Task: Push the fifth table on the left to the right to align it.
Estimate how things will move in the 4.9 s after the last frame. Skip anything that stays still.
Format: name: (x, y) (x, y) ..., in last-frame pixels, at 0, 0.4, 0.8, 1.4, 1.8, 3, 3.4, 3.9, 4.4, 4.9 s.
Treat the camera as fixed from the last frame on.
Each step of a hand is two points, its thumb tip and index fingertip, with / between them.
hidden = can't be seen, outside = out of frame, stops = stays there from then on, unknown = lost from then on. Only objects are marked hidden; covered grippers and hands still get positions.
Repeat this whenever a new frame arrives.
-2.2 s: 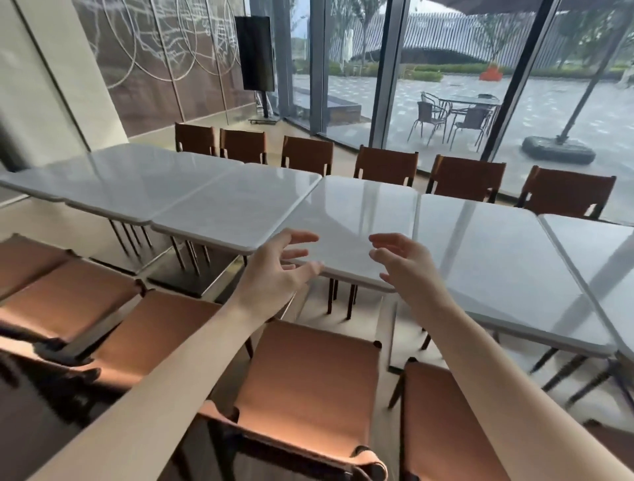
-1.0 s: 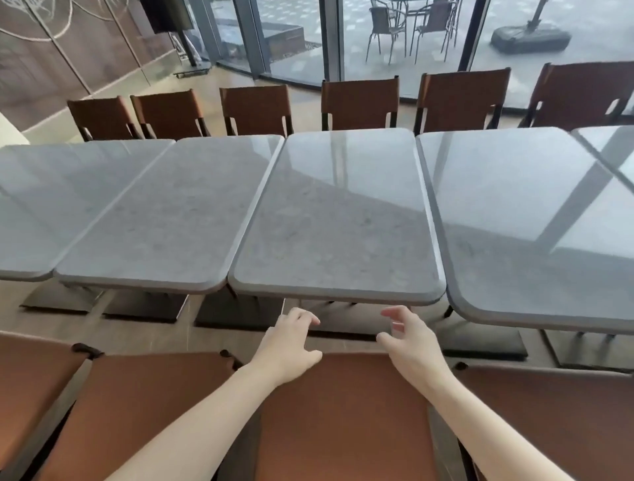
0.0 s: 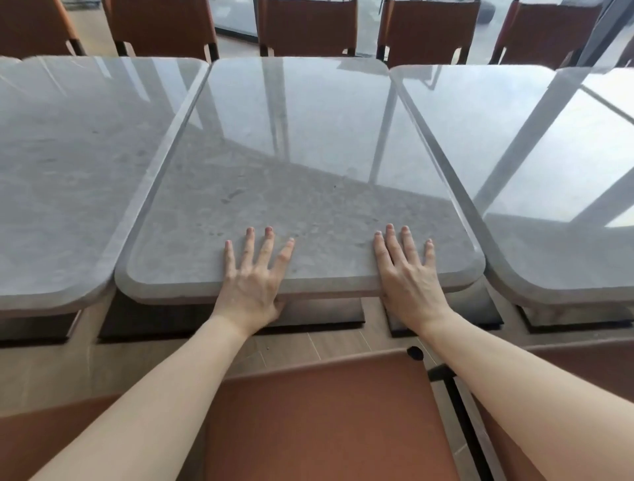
gray marble-top table: (299, 164) (307, 173) (310, 185) (307, 191) (308, 199) (315, 165) (315, 165) (315, 165) (315, 165) (311, 170)
left hand: (269, 307)/(284, 242) (252, 286)/(276, 231) (252, 286)/(278, 234) (255, 287)/(274, 235) (256, 293)/(275, 242) (309, 293)/(277, 263) (288, 232)/(269, 239) (275, 233)/(265, 215) (201, 279)/(187, 267) (218, 281)/(219, 296)
right hand: (404, 287)/(387, 242) (402, 280)/(383, 229) (401, 279)/(384, 231) (402, 279)/(386, 235) (404, 287)/(386, 241) (380, 312)/(390, 259) (388, 234)/(394, 219) (383, 235)/(399, 207) (415, 263)/(417, 247) (437, 269)/(437, 286)

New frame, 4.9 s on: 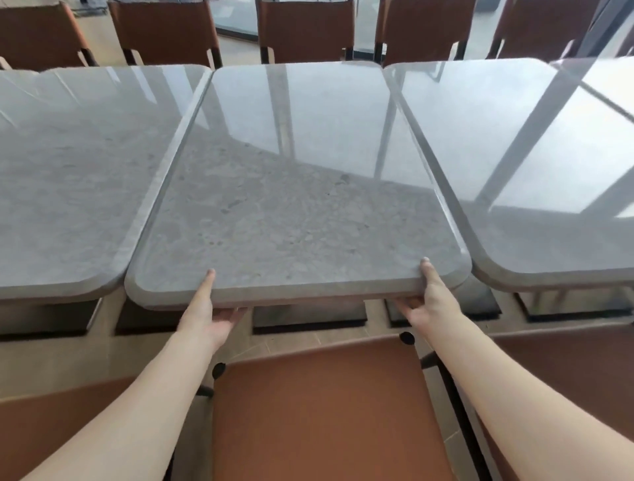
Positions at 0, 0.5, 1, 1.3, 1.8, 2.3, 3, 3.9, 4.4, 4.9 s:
gray marble-top table: (299, 171) (293, 177) (297, 171) (312, 163) stops
left hand: (220, 271)/(221, 284) (241, 272)/(241, 284) (240, 279)/(238, 288) (248, 292)/(253, 292) unknown
right hand: (415, 257)/(417, 273) (416, 261)/(413, 273) (416, 267)/(416, 293) (383, 262)/(373, 279) unknown

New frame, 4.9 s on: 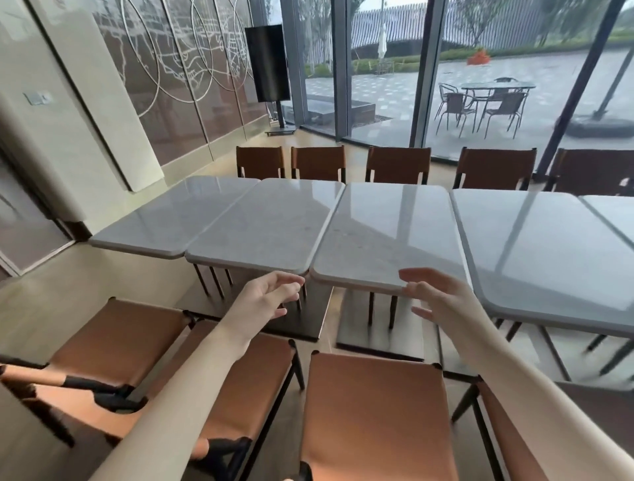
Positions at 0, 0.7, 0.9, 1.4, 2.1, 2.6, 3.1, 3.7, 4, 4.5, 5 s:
gray marble-top table: (394, 233) (394, 233) (394, 233) (394, 233) (391, 242) (389, 242) (387, 244) (385, 244) (386, 248) stops
left hand: (296, 283)/(305, 283) (306, 302)/(313, 300) (340, 291)/(342, 287) (384, 312)/(388, 293) (354, 296)/(372, 272) (354, 288)/(370, 266) (355, 285)/(371, 266) (356, 284)/(369, 266) (355, 288)/(369, 270) (366, 299)/(370, 272) (423, 276)/(425, 266)
right hand: (412, 285)/(399, 272) (388, 305)/(379, 292) (401, 303)/(395, 287) (434, 308)/(435, 287) (415, 311)/(420, 283) (425, 297)/(419, 272) (425, 294)/(419, 271) (425, 296)/(420, 274) (425, 297)/(420, 276) (421, 300)/(420, 275) (459, 296)/(480, 291)

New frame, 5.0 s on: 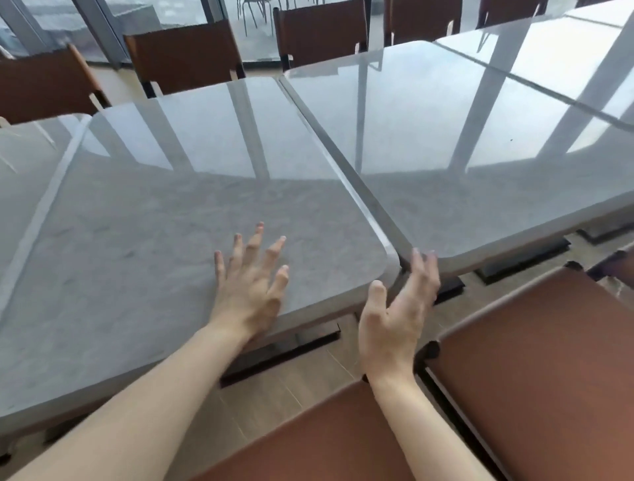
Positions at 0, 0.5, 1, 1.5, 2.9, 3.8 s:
gray marble-top table: (198, 223) (195, 216) (195, 218) (193, 218) (212, 197) (212, 197)
left hand: (285, 264)/(283, 235) (289, 265)/(286, 233) (290, 267)/(286, 234) (289, 267)/(287, 234) outside unknown
right hand: (380, 285)/(413, 250) (414, 265)/(450, 270) (405, 260)/(449, 273) (396, 261)/(447, 274) outside/(3, 365) unknown

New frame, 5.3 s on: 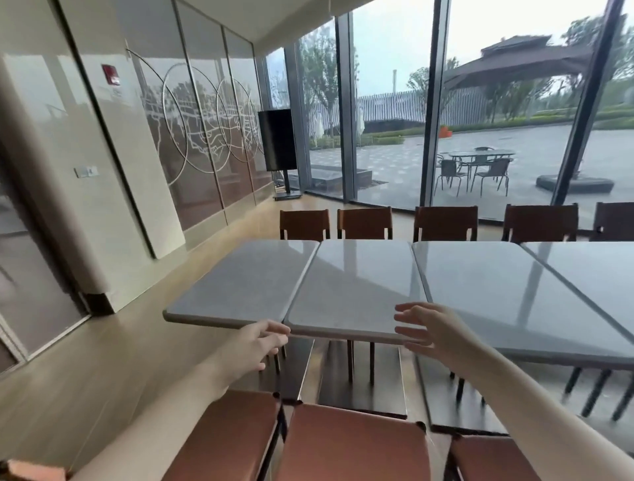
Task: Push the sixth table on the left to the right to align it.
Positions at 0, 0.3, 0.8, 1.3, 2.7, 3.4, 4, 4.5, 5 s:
left hand: (284, 335)/(292, 333) (326, 306)/(327, 305) (360, 325)/(355, 336) (340, 318)/(341, 327) (340, 334)/(339, 340) (270, 294)/(273, 298) (80, 355)/(100, 347) outside (45, 329)/(59, 332)
right hand: (405, 318)/(394, 312) (410, 323)/(401, 319) (384, 331)/(388, 344) (390, 324)/(388, 332) (389, 338)/(387, 344) (331, 293)/(332, 291) (185, 334)/(187, 312) (88, 356)/(73, 339) (125, 319)/(124, 305)

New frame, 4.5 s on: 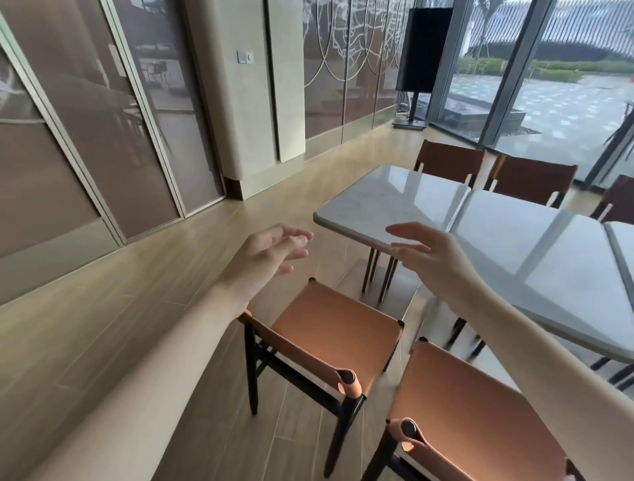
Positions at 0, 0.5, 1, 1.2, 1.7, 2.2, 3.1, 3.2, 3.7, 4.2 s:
gray marble-top table: (396, 206) (396, 206) (396, 206) (396, 206) (396, 206) (383, 217) (380, 215) stops
left hand: (306, 237)/(315, 238) (309, 206)/(316, 212) (325, 238)/(334, 228) (327, 245)/(339, 235) (361, 235)/(376, 221) (344, 237)/(364, 230) (342, 236)/(357, 224) (342, 237)/(357, 225) (337, 241)/(355, 229) (331, 247)/(354, 237)
right hand: (392, 248)/(385, 227) (368, 217)/(365, 204) (379, 244)/(378, 230) (384, 263)/(386, 248) (382, 255)/(390, 237) (398, 262)/(401, 245) (393, 256)/(394, 236) (393, 257)/(394, 236) (392, 261)/(394, 240) (376, 272)/(388, 251)

